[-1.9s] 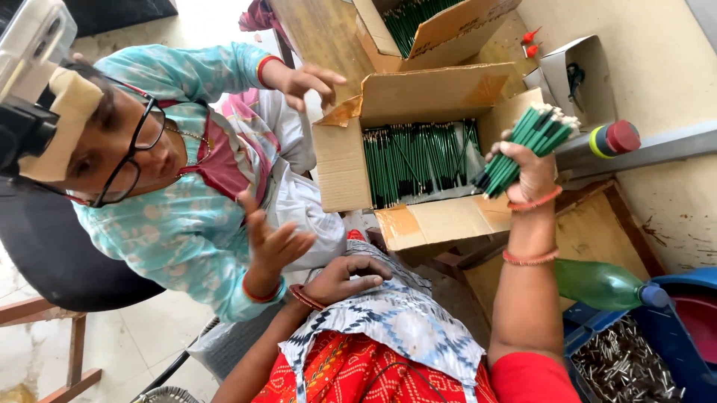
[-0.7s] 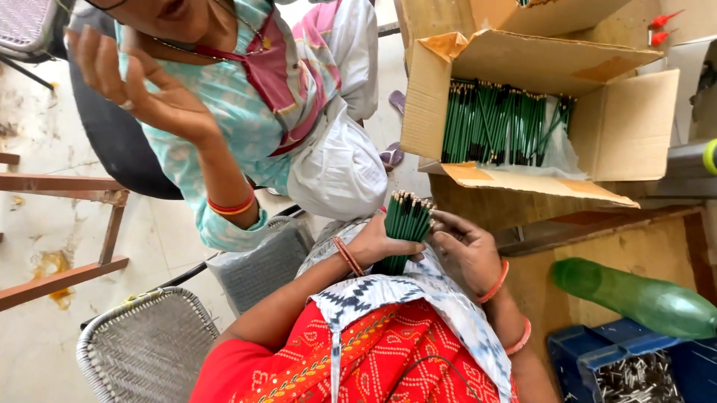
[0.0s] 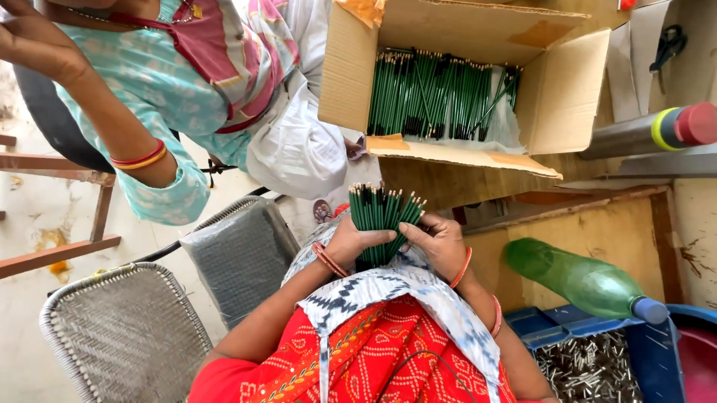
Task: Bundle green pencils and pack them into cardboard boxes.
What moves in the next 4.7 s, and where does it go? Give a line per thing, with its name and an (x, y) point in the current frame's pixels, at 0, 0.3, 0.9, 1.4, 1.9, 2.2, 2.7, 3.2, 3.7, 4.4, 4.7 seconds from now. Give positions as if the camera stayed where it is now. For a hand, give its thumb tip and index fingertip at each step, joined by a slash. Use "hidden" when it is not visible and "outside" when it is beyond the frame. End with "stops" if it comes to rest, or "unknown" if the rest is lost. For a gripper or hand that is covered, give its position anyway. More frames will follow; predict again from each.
bundle of green pencils: (382, 221) (384, 221) (390, 218) (384, 222) (378, 209) (394, 218) (411, 221) (402, 223) (392, 219) (374, 208) (379, 210)
left hand: (391, 237)/(394, 221) (393, 235)/(396, 221) (394, 238)/(398, 223) (393, 252)/(400, 234) (397, 240)/(401, 222) (408, 238)/(413, 227) (407, 251)/(410, 240) (405, 240)/(405, 229) (404, 243)/(406, 230) (394, 218)/(393, 209) (397, 227)/(397, 224)
right hand: (404, 229)/(400, 225) (404, 229)/(402, 229) (411, 224)/(410, 220) (429, 218)/(426, 219) (417, 241)/(416, 223) (392, 268)/(391, 251) (414, 229)/(415, 230) (415, 224)/(412, 226) (439, 219)/(432, 214) (395, 247)/(396, 228) (421, 216)/(421, 211)

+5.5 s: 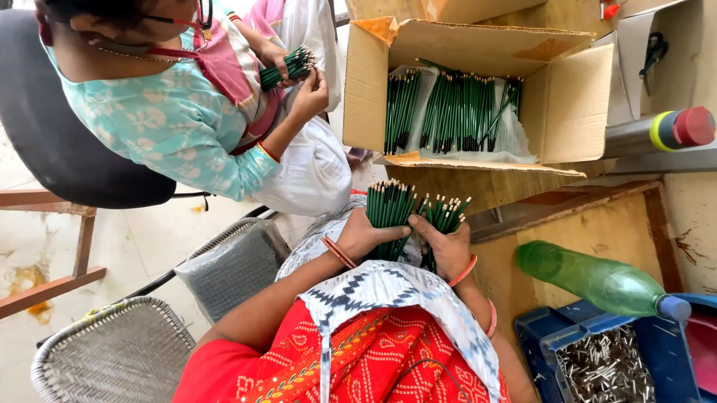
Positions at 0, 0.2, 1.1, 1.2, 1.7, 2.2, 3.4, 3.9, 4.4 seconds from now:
bundle of green pencils: (403, 215) (382, 204) (408, 212) (406, 211) (413, 215) stops
left hand: (405, 233)/(405, 221) (399, 221)/(396, 211) (408, 235)/(405, 221) (405, 232)/(401, 222) (408, 239)/(409, 226) (404, 231)/(404, 222) (410, 236)/(412, 234) (401, 231)/(401, 223) (401, 234)/(405, 226)
right hand: (414, 219)/(418, 221) (435, 212)/(432, 212) (413, 218)/(414, 218) (415, 217)/(414, 220) (414, 221)/(413, 223) (421, 216)/(422, 225) (416, 221)/(418, 215) stops

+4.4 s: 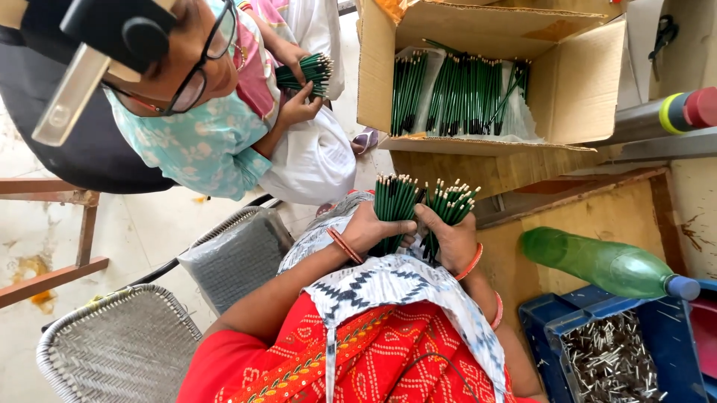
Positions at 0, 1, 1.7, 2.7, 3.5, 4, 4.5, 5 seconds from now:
bundle of green pencils: (423, 206) (390, 209) (417, 203) (397, 217) (413, 204) (414, 204) (424, 205) (434, 204)
left hand: (411, 226)/(415, 217) (396, 203)/(400, 195) (407, 225)/(413, 216) (398, 204)/(397, 192) (400, 222)/(407, 214) (402, 220)/(407, 209) (399, 212)/(404, 201) (402, 219)/(404, 222)
right hand: (423, 209)/(425, 206) (393, 237)/(392, 216) (412, 208)/(415, 200) (399, 239)/(395, 217) (409, 209)/(413, 194) (404, 208)/(410, 191) (412, 206)/(418, 191) (416, 206)/(422, 196)

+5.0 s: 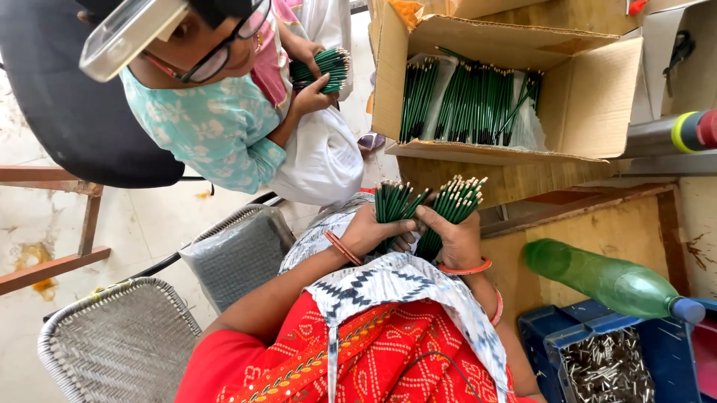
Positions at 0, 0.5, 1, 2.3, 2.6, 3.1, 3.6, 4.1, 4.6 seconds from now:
bundle of green pencils: (443, 210) (466, 211) (422, 235) (439, 217) (447, 211) (457, 214) (453, 218) (441, 216) (434, 227)
left hand: (410, 224)/(412, 226) (414, 233)/(425, 222) (404, 213)/(409, 207) (406, 225)/(408, 226) (410, 226)/(413, 230) (412, 226)/(424, 210) (412, 224)/(411, 241) (411, 226)/(421, 232) (400, 200)/(418, 201)
right hand: (425, 211)/(431, 202) (447, 202)/(456, 193) (402, 243)/(409, 220) (422, 215)/(426, 205) (425, 213)/(429, 200) (451, 202)/(445, 198) (434, 220)/(439, 197) (421, 217)/(422, 209) (413, 236)/(428, 205)

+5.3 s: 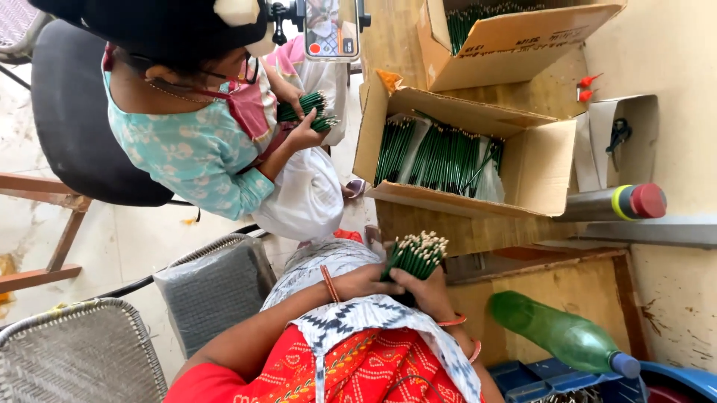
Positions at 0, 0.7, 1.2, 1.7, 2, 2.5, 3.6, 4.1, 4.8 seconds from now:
bundle of green pencils: (413, 259) (365, 239) (524, 119) outside outside (508, 28) (470, 43) hidden hidden
left hand: (400, 290)/(406, 282) (341, 218)/(378, 235) (297, 191)/(334, 202) (293, 214)/(317, 215) (289, 219)/(314, 221) (292, 211)/(315, 213) (289, 222)/(311, 223) (285, 224)/(307, 225) (283, 232)/(305, 233)
right hand: (399, 270)/(401, 252) (340, 251)/(354, 225) (488, 150)/(493, 132) outside (545, 18)/(532, 12) (510, 54)/(514, 57) (454, 81)/(476, 29) (475, 65)/(479, 64) (472, 47)/(482, 48)

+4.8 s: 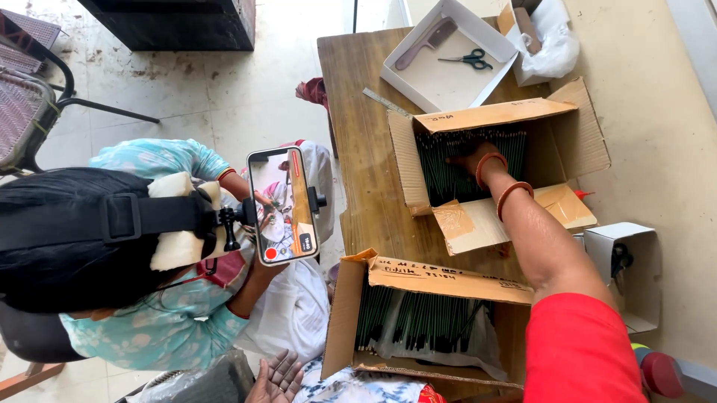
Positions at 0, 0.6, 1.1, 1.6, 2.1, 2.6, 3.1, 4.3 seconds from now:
left hand: (259, 359)/(284, 353) (261, 355)/(286, 349) (262, 356)/(286, 350) (265, 356)/(289, 350) (264, 354)/(288, 347) (265, 351)/(289, 345) (268, 353)/(291, 346) outside
right hand: (448, 161)/(460, 158) (466, 151)/(468, 148) (451, 153)/(457, 150) (469, 151)/(471, 151) (453, 150)/(458, 143) (454, 140)/(458, 137) (469, 128)/(467, 125) outside/(431, 376)

